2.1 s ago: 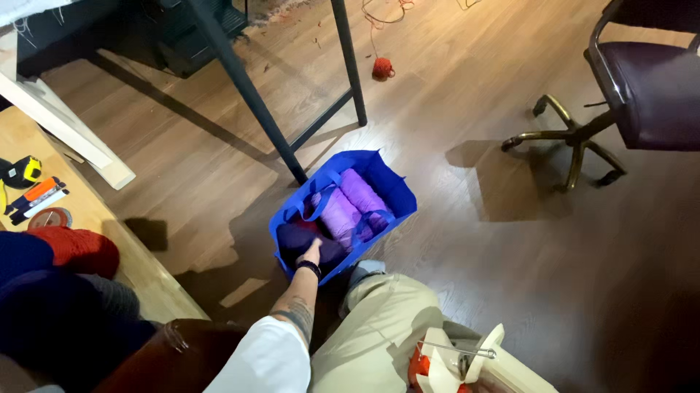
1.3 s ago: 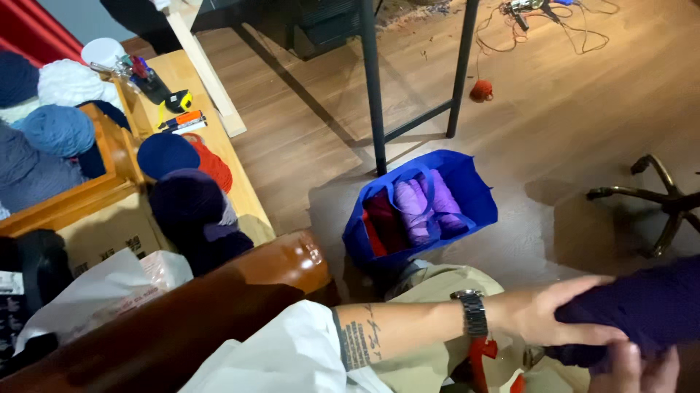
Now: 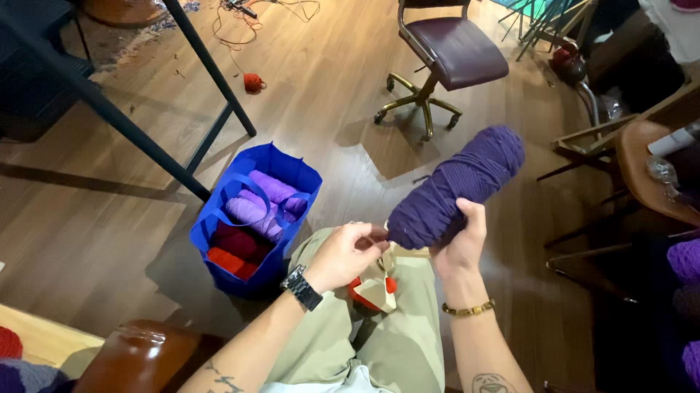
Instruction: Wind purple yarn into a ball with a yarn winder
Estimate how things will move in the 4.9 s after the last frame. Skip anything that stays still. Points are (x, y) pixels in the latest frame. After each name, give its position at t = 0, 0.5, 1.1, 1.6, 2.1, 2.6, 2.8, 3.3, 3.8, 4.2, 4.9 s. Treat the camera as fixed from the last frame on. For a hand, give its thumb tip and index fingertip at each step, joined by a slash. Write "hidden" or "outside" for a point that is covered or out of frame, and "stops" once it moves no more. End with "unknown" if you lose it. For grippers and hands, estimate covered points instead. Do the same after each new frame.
dark purple yarn skein: (456, 188) (425, 184) (374, 180) (364, 159) (362, 162) (354, 173) (359, 168) (357, 176) stops
left hand: (389, 248)/(393, 241) (379, 249)/(381, 239) (383, 261)/(373, 244) (380, 165)/(358, 156) (339, 175)/(350, 152) (328, 174)/(340, 159) (334, 162)/(347, 148) (362, 208)/(367, 203) (367, 220)/(368, 220) (351, 218)/(351, 220) (381, 189)/(384, 185)
right hand: (461, 196)/(447, 184) (424, 176)/(419, 175) (359, 189)/(384, 175) (359, 201)/(410, 134) (382, 208)/(401, 151) (427, 162)/(419, 165) (434, 156)/(425, 160) (440, 160)/(434, 164) (341, 227)/(346, 207) (393, 185)/(385, 178) (380, 208)/(380, 202)

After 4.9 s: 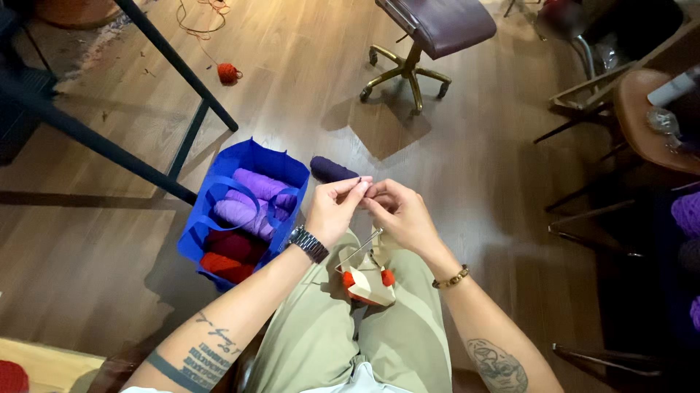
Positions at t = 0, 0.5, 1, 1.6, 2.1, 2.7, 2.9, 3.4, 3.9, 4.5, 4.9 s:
left hand: (365, 184)/(369, 178) (361, 211)/(368, 206) (367, 210)/(366, 205) (369, 213)/(367, 213) (367, 225)/(367, 223) (376, 230)/(369, 231) (374, 229)/(366, 231) (377, 232)/(374, 233) (373, 236)/(382, 225) (367, 255)/(353, 245) (354, 256)/(351, 253)
right hand: (366, 205)/(365, 198) (374, 212)/(366, 205) (376, 223)/(368, 197) (379, 217)/(374, 217) (396, 222)/(389, 214) (393, 239)/(385, 225) (392, 239)/(385, 226) (387, 242)/(380, 219) (392, 240)/(388, 221) (435, 222)/(429, 213) (417, 259)/(409, 233)

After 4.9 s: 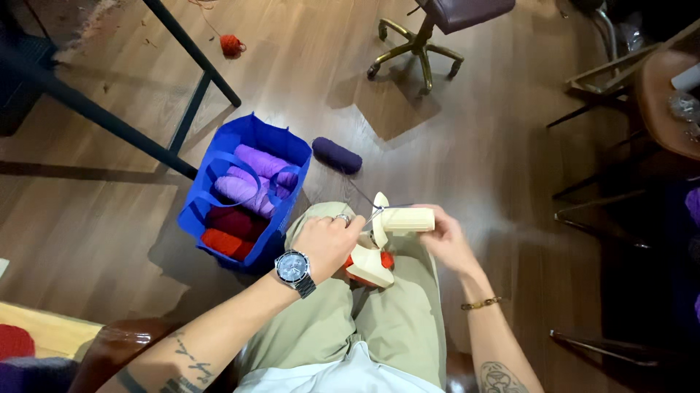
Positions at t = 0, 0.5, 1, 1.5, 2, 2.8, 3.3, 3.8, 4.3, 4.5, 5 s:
cream and red yarn winder: (375, 251) (376, 250) (375, 245) (356, 234) (338, 230) (341, 229) (338, 238) (336, 228) stops
left hand: (353, 235)/(350, 231) (350, 244)/(341, 240) (366, 239)/(347, 216) (317, 194)/(341, 210) (307, 189)/(320, 201) (309, 187)/(328, 199) (322, 196)/(341, 205) (299, 182)/(322, 196) (312, 197)/(343, 198) (314, 201)/(344, 198) (307, 208)/(329, 193)
right hand: (417, 239)/(410, 214) (358, 260)/(380, 206) (374, 222)/(387, 205) (391, 228)/(392, 215) (392, 259)/(388, 247) (392, 227)/(388, 226) (390, 201)/(388, 205) (392, 227)/(384, 220) (394, 197)/(393, 193) (390, 192)/(392, 189) (385, 198)/(390, 182)

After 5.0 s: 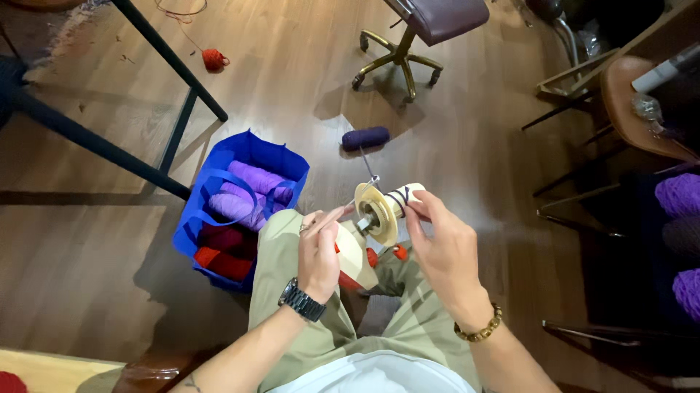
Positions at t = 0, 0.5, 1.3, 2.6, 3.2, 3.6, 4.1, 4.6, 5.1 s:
left hand: (331, 225)/(349, 208) (329, 228)/(343, 211) (329, 230)/(343, 217) (340, 237)/(349, 224) (332, 232)/(342, 219) (327, 229)/(340, 217) (328, 230)/(341, 217) (324, 222)/(348, 216) (307, 207)/(332, 216)
right hand: (410, 212)/(414, 196) (403, 207)/(404, 192) (404, 200)/(401, 193) (405, 208)/(410, 189) (404, 208)/(396, 197) (408, 198)/(404, 193) (407, 204)/(404, 199) (406, 204)/(403, 202) (416, 231)/(415, 220)

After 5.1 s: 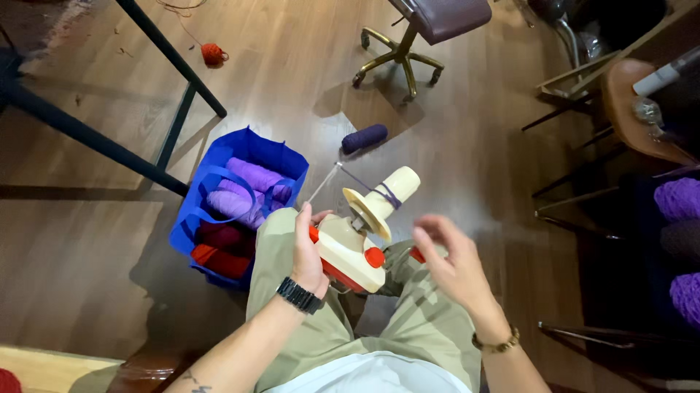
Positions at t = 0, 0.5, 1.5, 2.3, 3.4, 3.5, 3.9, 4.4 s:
cream and red yarn winder: (354, 240) (352, 239) (359, 230) (391, 236) (387, 228) (388, 232) stops
left hand: (307, 207)/(332, 216) (314, 210)/(335, 219) (299, 204)/(345, 209) (334, 208)/(374, 217) (330, 205)/(371, 208) (333, 203)/(375, 211) (326, 201)/(363, 207) (332, 207)/(372, 213)
right hand: (416, 233)/(416, 222) (415, 253)/(409, 244) (384, 311)/(376, 288) (424, 282)/(420, 285) (413, 295)/(417, 298) (421, 278)/(419, 274) (428, 289)/(426, 279) (458, 251)/(458, 239)

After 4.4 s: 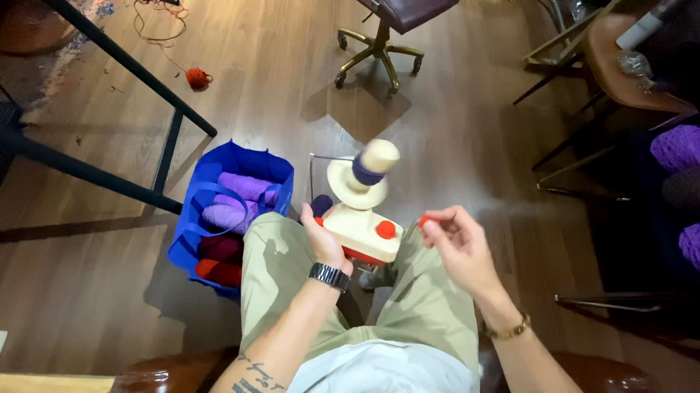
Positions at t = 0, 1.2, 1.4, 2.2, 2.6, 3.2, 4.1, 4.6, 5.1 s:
right hand: (428, 225)/(428, 214) (433, 218)/(433, 209) (407, 263)/(409, 253) (398, 272)/(399, 275) (410, 261)/(413, 249) (403, 267)/(406, 253) (396, 284)/(401, 285) (402, 284)/(406, 283) (425, 242)/(429, 232)

